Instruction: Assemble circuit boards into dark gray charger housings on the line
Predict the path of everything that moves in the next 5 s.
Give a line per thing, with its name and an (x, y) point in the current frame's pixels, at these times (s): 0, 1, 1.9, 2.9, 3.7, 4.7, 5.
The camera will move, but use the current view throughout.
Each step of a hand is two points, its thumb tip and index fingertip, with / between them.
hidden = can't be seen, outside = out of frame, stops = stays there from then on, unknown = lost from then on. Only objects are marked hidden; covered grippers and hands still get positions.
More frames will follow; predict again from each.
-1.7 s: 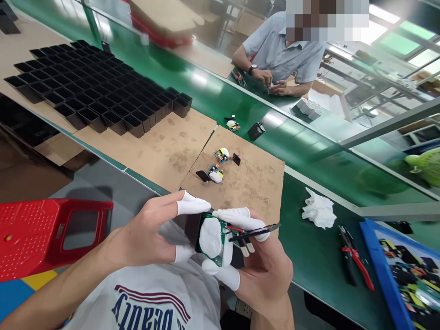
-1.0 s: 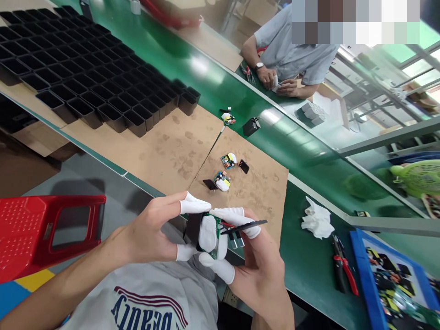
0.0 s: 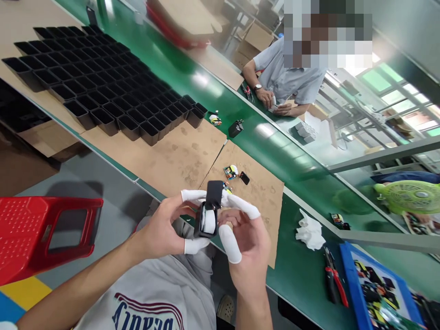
dark gray charger housing: (206, 222) (266, 209) (267, 211) (272, 222) (256, 221) (255, 223) (261, 228)
circuit board with wired plug cap: (209, 221) (277, 207) (274, 212) hidden (261, 223) (261, 224) (267, 230)
left hand: (204, 240)/(211, 198) (257, 214)/(280, 197) (259, 221)/(269, 198) (280, 233)/(284, 207) (250, 228)/(257, 212) (245, 229)/(256, 215) (248, 233)/(259, 221)
right hand: (215, 224)/(225, 204) (270, 212)/(303, 200) (259, 228)/(288, 221) (274, 228)/(262, 217) (274, 221)/(274, 214) (262, 232)/(269, 224) (278, 224)/(276, 216)

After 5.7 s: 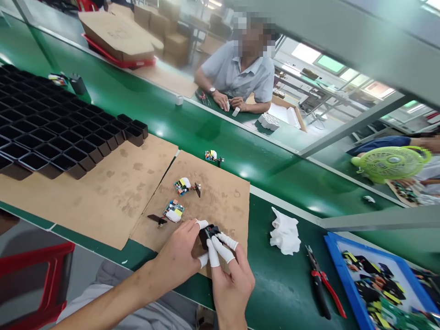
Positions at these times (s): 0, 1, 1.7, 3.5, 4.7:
dark gray charger housing: (207, 237) (210, 235) (206, 232) hidden (214, 258)
circuit board with wired plug cap: (211, 156) (177, 145) (141, 191) stops
left hand: (198, 253)/(207, 234) (180, 152)/(176, 140) (193, 250)/(203, 225) (195, 261)/(189, 232) (211, 269)/(213, 236)
right hand: (213, 250)/(210, 238) (211, 245)/(212, 232) (208, 243)/(208, 229) unknown

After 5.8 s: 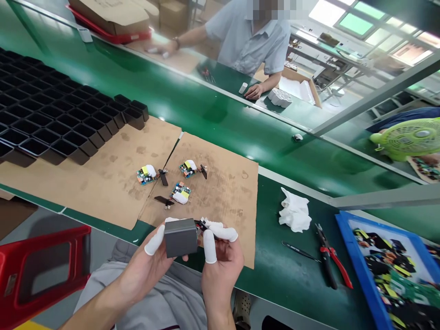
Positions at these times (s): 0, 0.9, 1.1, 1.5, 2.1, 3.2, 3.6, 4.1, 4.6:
dark gray charger housing: (181, 237) (202, 238) (202, 237) (200, 234) (199, 232) (194, 225) (191, 224) stops
black tweezers: (300, 252) (300, 252) (300, 252) (295, 249) (279, 254) (237, 254) (232, 249) stops
left hand: (165, 224)/(184, 227) (208, 253)/(197, 224) (203, 248)/(195, 222) (201, 246)/(191, 219) (203, 242)/(189, 218) (199, 240)/(183, 211) (194, 236)/(181, 211) (194, 235)/(179, 209) (198, 237)/(182, 211)
right hand: (205, 229)/(208, 233) (202, 233)/(202, 230) (258, 233)/(256, 229) (286, 243)/(292, 241) (269, 244)/(274, 234) (220, 243)/(207, 232) (218, 238)/(203, 231) (216, 239)/(221, 267) (213, 240)/(202, 247)

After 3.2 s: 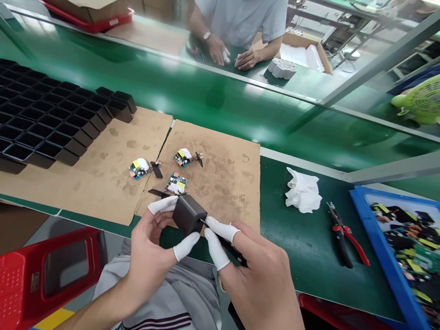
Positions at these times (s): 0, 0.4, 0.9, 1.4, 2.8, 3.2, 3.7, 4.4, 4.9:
left hand: (195, 230)/(176, 202) (191, 226)/(175, 203) (191, 226)/(173, 200) (195, 228)/(176, 202) (194, 227)/(181, 201) (192, 227)/(178, 205) (195, 228)/(175, 206) (197, 231)/(176, 209) (195, 227)/(174, 212)
right hand: (217, 232)/(203, 221) (215, 227)/(200, 221) (213, 228)/(219, 257) (210, 229)/(199, 238) (213, 235)/(196, 222) (211, 235)/(196, 233) (211, 234)/(192, 225) (209, 234)/(193, 221) (209, 236)/(196, 230)

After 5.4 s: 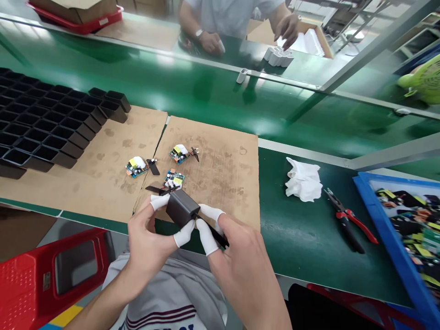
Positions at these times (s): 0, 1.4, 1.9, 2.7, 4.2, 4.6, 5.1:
dark gray charger housing: (182, 209) (183, 211) (183, 211) (188, 210) (195, 210) (192, 206) (190, 205)
black tweezers: (216, 234) (219, 239) (220, 237) (245, 250) (299, 229) stops
left hand: (188, 218)/(178, 200) (188, 221)/(177, 203) (187, 219)/(178, 203) (193, 220)/(184, 201) (194, 216)/(188, 200) (195, 214)/(195, 203) (193, 213)/(191, 208)
right hand: (208, 227)/(193, 221) (212, 229)/(199, 208) (212, 227)/(193, 217) (230, 236)/(222, 225) (189, 215)/(200, 192) (195, 213)/(190, 205) (195, 214)/(191, 208)

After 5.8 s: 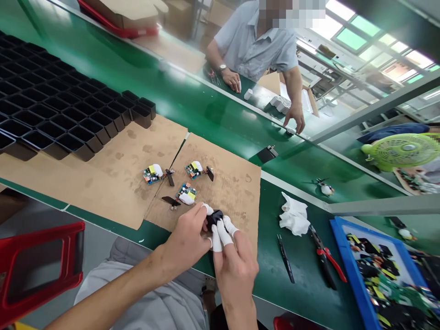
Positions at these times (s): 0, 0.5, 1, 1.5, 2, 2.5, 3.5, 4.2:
dark gray charger housing: (214, 221) (213, 219) (219, 216) (219, 218) (223, 215) (221, 213) (249, 221) (253, 211)
left hand: (203, 232)/(207, 227) (204, 236)/(211, 220) (205, 236)/(201, 214) (205, 237)/(202, 216) (206, 237)/(202, 219) (205, 238)/(202, 219) (205, 239)/(201, 221) (204, 242)/(201, 224)
right hand: (217, 235)/(210, 226) (218, 235)/(217, 217) (221, 227)/(220, 212) (226, 228)/(224, 215) (227, 224)/(223, 214) (224, 225)/(223, 213) (257, 230)/(259, 220) (258, 214)/(253, 210)

